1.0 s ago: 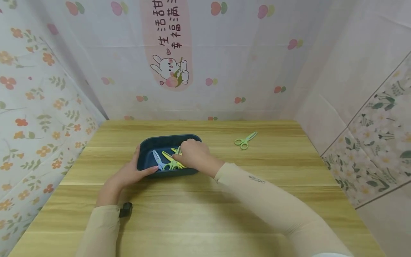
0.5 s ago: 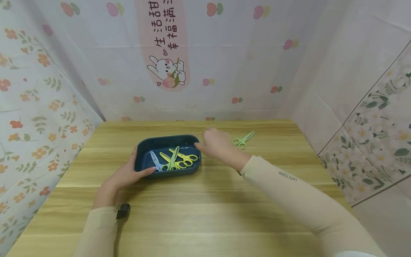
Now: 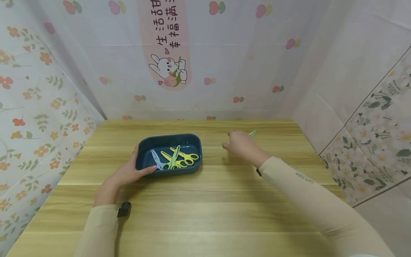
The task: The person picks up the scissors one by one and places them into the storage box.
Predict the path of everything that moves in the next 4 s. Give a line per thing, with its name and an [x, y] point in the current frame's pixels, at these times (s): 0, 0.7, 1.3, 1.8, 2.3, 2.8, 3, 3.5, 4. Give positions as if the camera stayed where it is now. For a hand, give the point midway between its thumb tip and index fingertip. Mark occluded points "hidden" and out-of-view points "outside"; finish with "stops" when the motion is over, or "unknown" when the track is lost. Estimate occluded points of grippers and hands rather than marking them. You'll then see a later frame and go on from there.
light green scissors: [247, 138] [245, 140] [252, 148] [256, 151] stops
right hand: [228, 140] [245, 155] [254, 160] [257, 165] stops

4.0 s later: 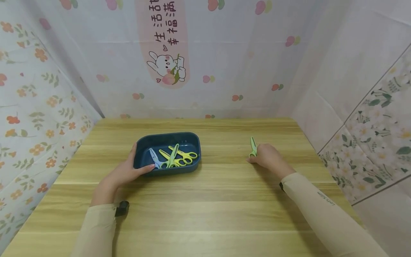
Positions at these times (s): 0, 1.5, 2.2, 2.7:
light green scissors: [255, 149] [198, 135] hidden hidden
right hand: [256, 161] [200, 146] [163, 160] [159, 161]

